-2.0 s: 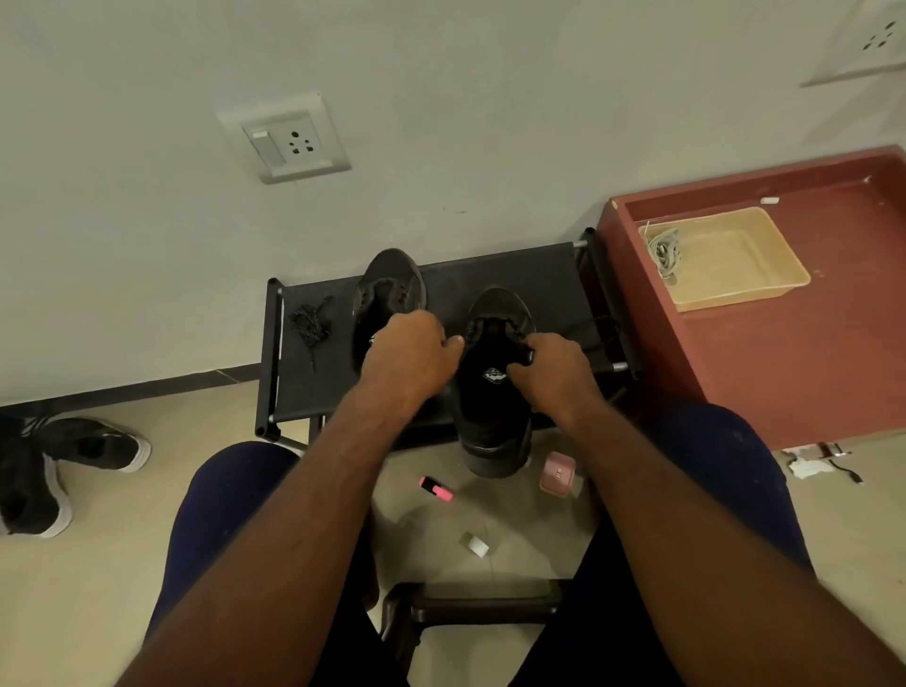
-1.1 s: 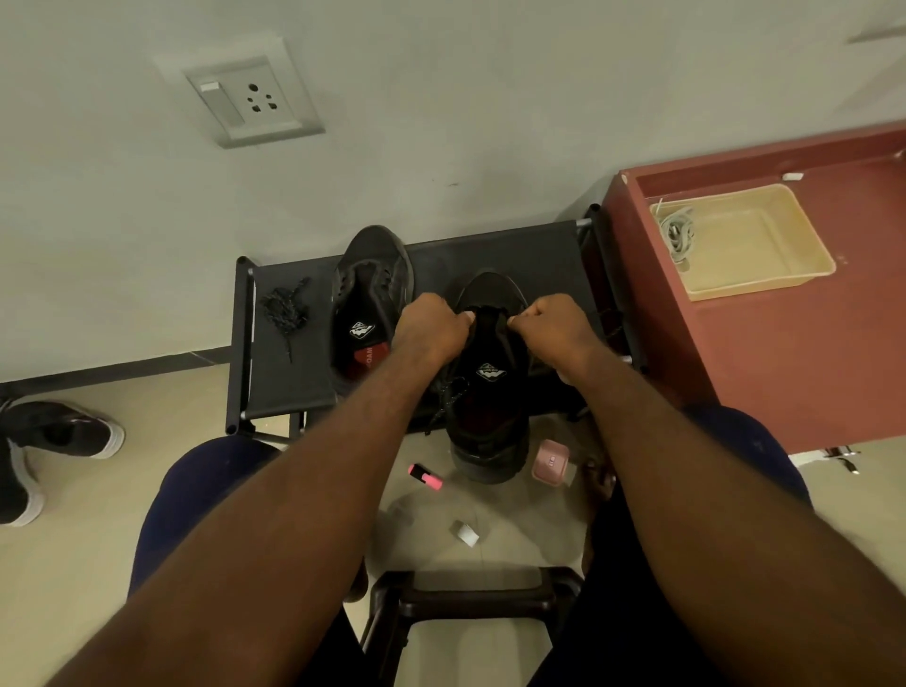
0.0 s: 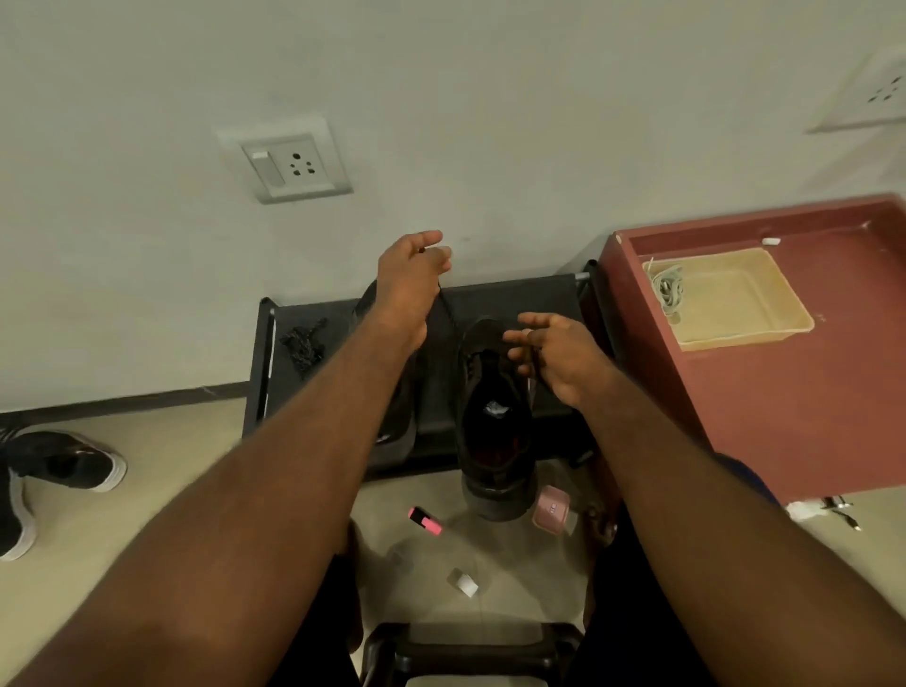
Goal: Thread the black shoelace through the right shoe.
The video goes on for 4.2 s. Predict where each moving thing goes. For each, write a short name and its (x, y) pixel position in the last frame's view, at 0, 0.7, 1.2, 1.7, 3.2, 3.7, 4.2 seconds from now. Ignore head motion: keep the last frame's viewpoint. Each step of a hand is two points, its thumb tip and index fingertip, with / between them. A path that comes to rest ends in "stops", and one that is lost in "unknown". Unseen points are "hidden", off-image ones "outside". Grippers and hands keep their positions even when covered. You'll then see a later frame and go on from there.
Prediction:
black shoelace: (464, 329) (482, 279) (492, 335) (519, 281) (498, 358) (628, 361) (497, 365)
left hand: (445, 261)/(443, 245) (473, 217)/(477, 230) (492, 308)/(499, 342) (497, 304)/(478, 286) (475, 462)/(464, 394) (473, 457)/(464, 391) (471, 456)/(465, 390)
right hand: (523, 340)/(518, 327) (480, 189)/(477, 177) (491, 329)/(487, 316) (560, 359)/(552, 390) (500, 368)/(494, 390) (726, 288)/(701, 283) (496, 378)/(489, 374)

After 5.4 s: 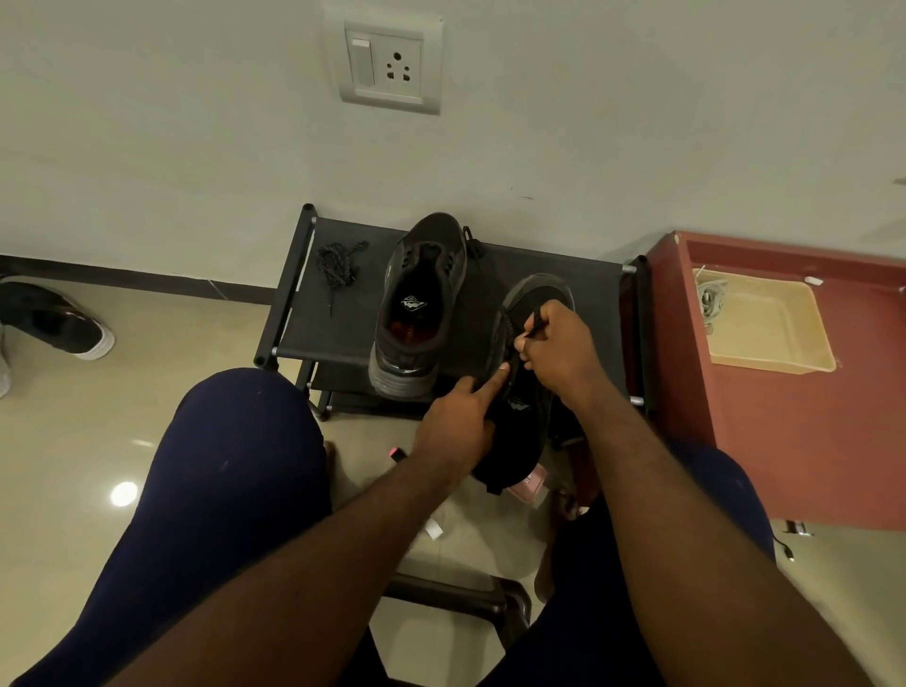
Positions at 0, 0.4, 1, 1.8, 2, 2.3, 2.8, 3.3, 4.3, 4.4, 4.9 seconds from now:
black shoelace: (532, 329) (514, 333) (511, 339) (526, 316) (526, 316) (526, 316) (525, 319) (517, 327) (515, 331) (519, 329) (498, 343)
left hand: (485, 415)/(501, 356) (484, 415)/(499, 358) (480, 418)/(500, 362) (495, 402)/(492, 371) (516, 378)/(496, 363) (498, 356)/(495, 368) (502, 348)/(504, 363) (493, 340)/(489, 353) (504, 336)/(511, 351) (518, 309)/(535, 325) (470, 373)/(468, 384)
right hand: (522, 341)/(527, 333) (517, 340)/(522, 329) (516, 353)/(524, 336) (524, 408)/(547, 384) (536, 409)/(543, 380) (532, 407)/(542, 380) (532, 406)/(541, 376) (534, 406)/(539, 383) (533, 390)/(539, 379) (532, 392)/(537, 378) (534, 389)/(544, 376)

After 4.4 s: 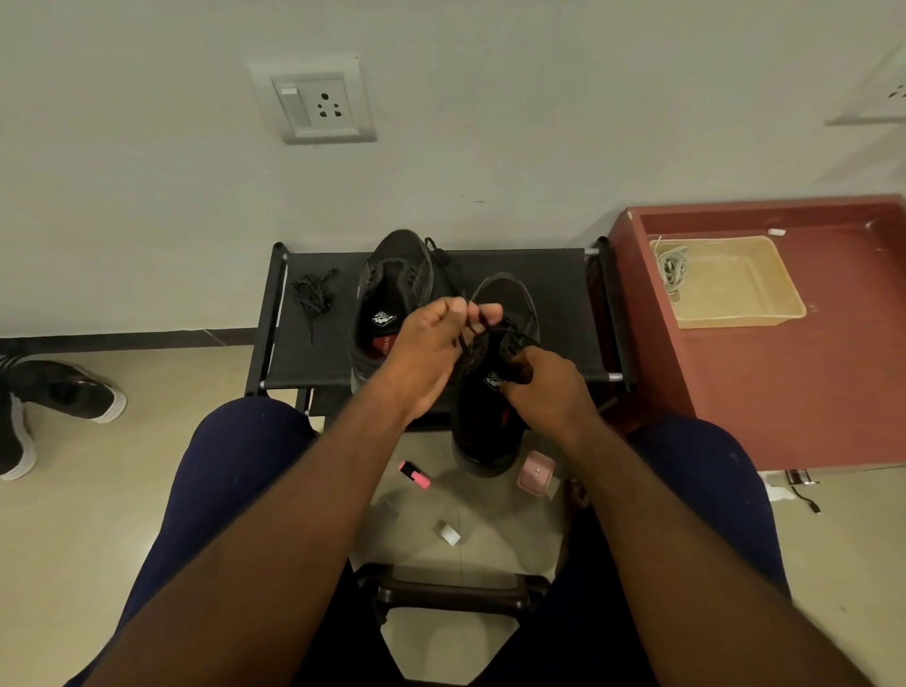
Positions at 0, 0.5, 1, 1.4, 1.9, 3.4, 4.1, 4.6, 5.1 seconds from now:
black shoelace: (478, 326) (469, 343) (461, 346) (461, 342) (462, 343) (470, 336) (470, 330) (517, 238) (489, 300)
left hand: (468, 307)/(485, 319) (443, 375)/(444, 386) (447, 331)/(462, 336) (457, 353)/(459, 369) (454, 358)/(455, 375) (461, 362)/(448, 381) (460, 344)/(453, 369) (534, 227)/(498, 263) (518, 247)/(504, 270)
right hand: (504, 383)/(507, 370) (505, 380)/(512, 366) (508, 383)/(518, 366) (520, 368)/(521, 358) (521, 368)/(519, 358) (523, 369)/(519, 359) (526, 360)/(522, 361) (506, 339)/(508, 337) (505, 338)/(512, 337)

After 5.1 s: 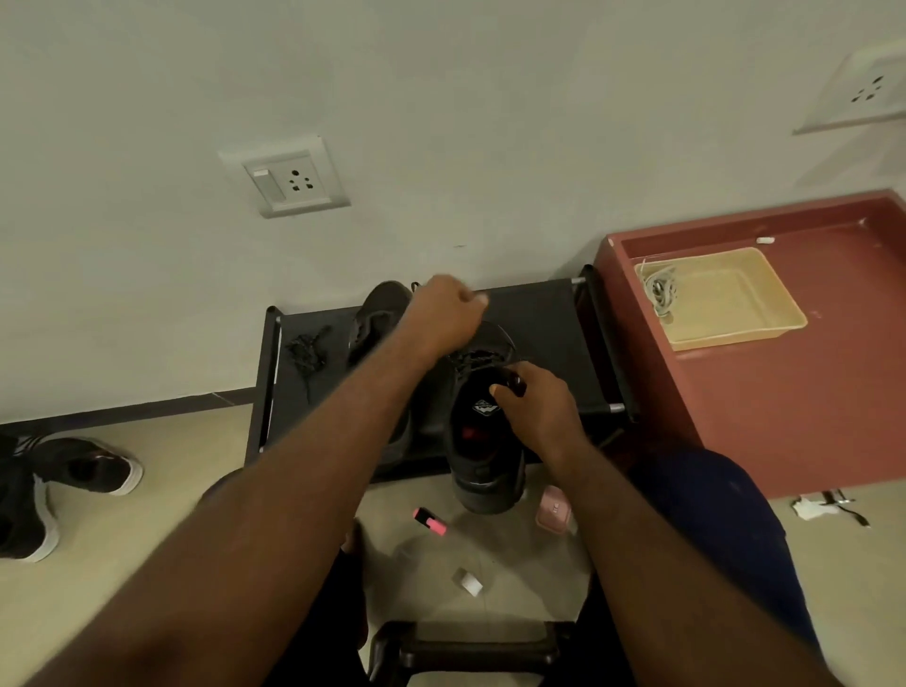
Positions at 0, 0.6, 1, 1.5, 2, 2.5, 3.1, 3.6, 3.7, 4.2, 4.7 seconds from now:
black shoelace: (474, 347) (488, 299) (524, 331) (494, 287) (508, 332) (496, 299) (499, 374) (508, 391) (511, 391) stops
left hand: (493, 296)/(482, 319) (486, 292)/(492, 271) (495, 330)/(509, 314) (445, 285)/(437, 308) (463, 287)/(465, 304) (436, 252)/(436, 264) (496, 415)/(484, 417) (500, 429)/(506, 420) (510, 418)/(512, 419) (506, 409)/(515, 414) (518, 415)/(516, 412)
right hand: (495, 384)/(503, 380) (487, 387)/(506, 369) (511, 335)/(514, 353) (544, 326)/(536, 332) (544, 351)/(547, 341) (554, 329)/(544, 358) (523, 368)/(511, 385) (551, 384)/(530, 399) (545, 392)/(527, 396) (541, 389)/(541, 387) (536, 396)/(541, 394)

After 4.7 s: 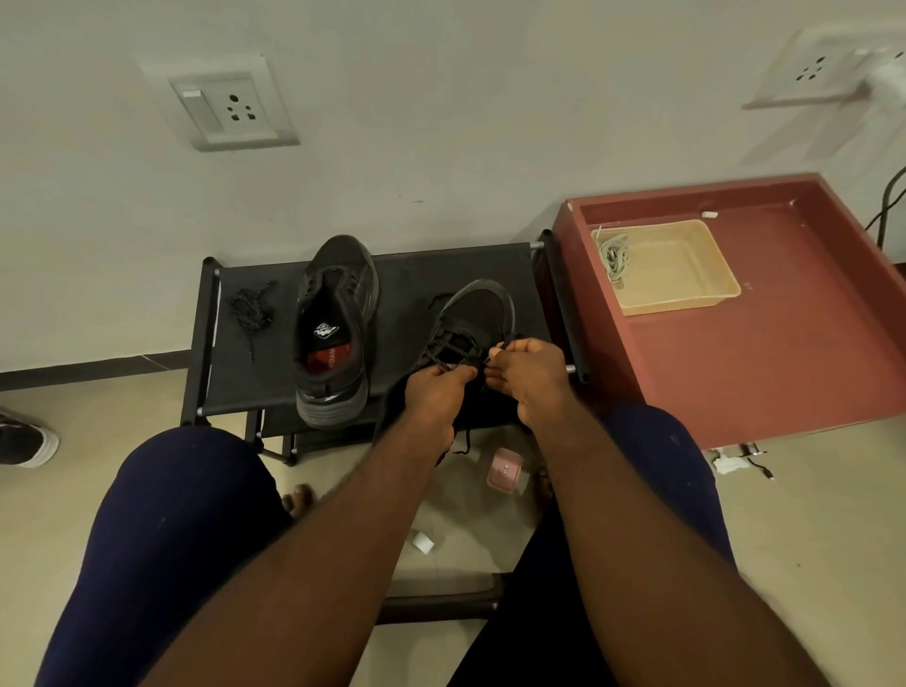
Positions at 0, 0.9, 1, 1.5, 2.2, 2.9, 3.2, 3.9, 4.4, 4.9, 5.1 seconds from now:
black sneaker: (453, 360) (450, 362) (450, 363) (451, 359) (452, 368) (450, 365) (448, 364) (443, 362) (448, 359) (445, 376) (444, 376)
black shoelace: (473, 351) (463, 353) (462, 354) (464, 350) (459, 356) (457, 352) (452, 354) (456, 344) (460, 345) (450, 351) (451, 352)
left hand: (474, 373)/(472, 371) (475, 376)/(476, 371) (474, 376)/(475, 371) (469, 369)/(474, 372) (456, 379)/(468, 383) (461, 376)/(473, 371) (460, 384)/(475, 373) (457, 385)/(473, 363) (457, 385)/(465, 372) (429, 368)/(418, 347) (420, 401)/(409, 378)
right hand: (493, 355)/(498, 353) (487, 356)/(495, 358) (485, 359)/(493, 360) (486, 362)/(487, 363) (475, 371)/(475, 374) (474, 355)/(480, 375) (467, 369)/(472, 380) (477, 334)/(483, 346) (500, 329)/(507, 346) (465, 361)/(476, 372) (467, 360)/(478, 373)

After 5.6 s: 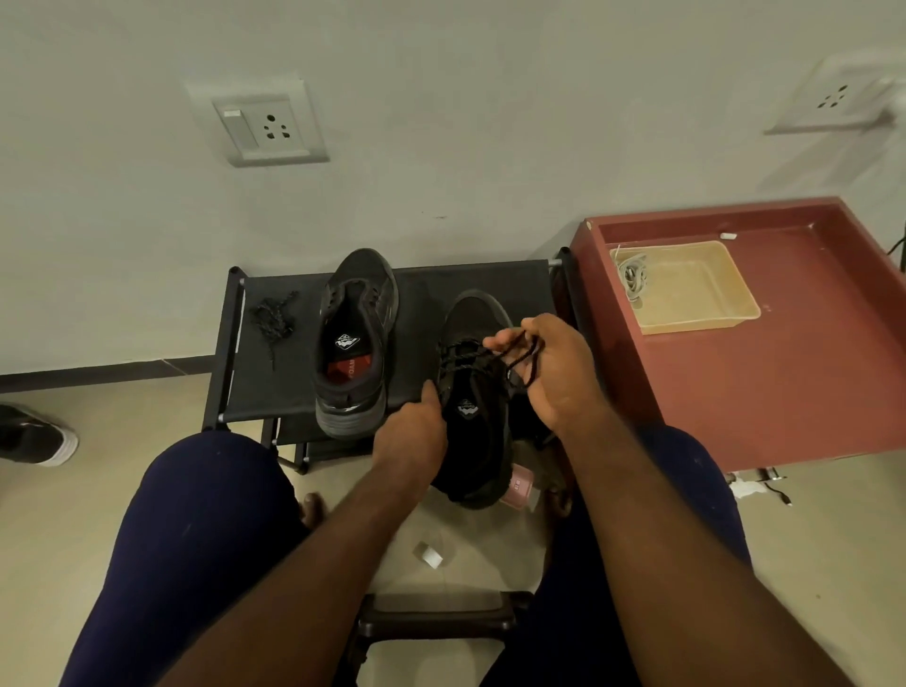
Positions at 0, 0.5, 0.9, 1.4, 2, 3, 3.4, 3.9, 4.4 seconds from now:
black sneaker: (473, 399) (466, 412) (448, 407) (453, 419) (453, 414) (451, 413) (450, 410) (453, 409) (448, 403)
black shoelace: (507, 354) (469, 390) (469, 390) (512, 364) (462, 385) (458, 399) (470, 406) (467, 398) (441, 366)
left hand: (429, 416)/(422, 380) (414, 427)/(430, 378) (398, 430)/(405, 383) (391, 437)/(409, 388) (407, 427)/(415, 391) (408, 426)/(412, 395) (406, 426)/(405, 382) (411, 423)/(409, 380) (412, 412)/(409, 369)
right hand: (519, 331)/(516, 341) (532, 352)/(523, 368) (513, 360)/(512, 348) (536, 319)/(544, 308) (501, 387)/(482, 364) (500, 422)/(515, 443) (541, 356)/(548, 385) (534, 397)/(544, 407) (461, 368)/(468, 381)

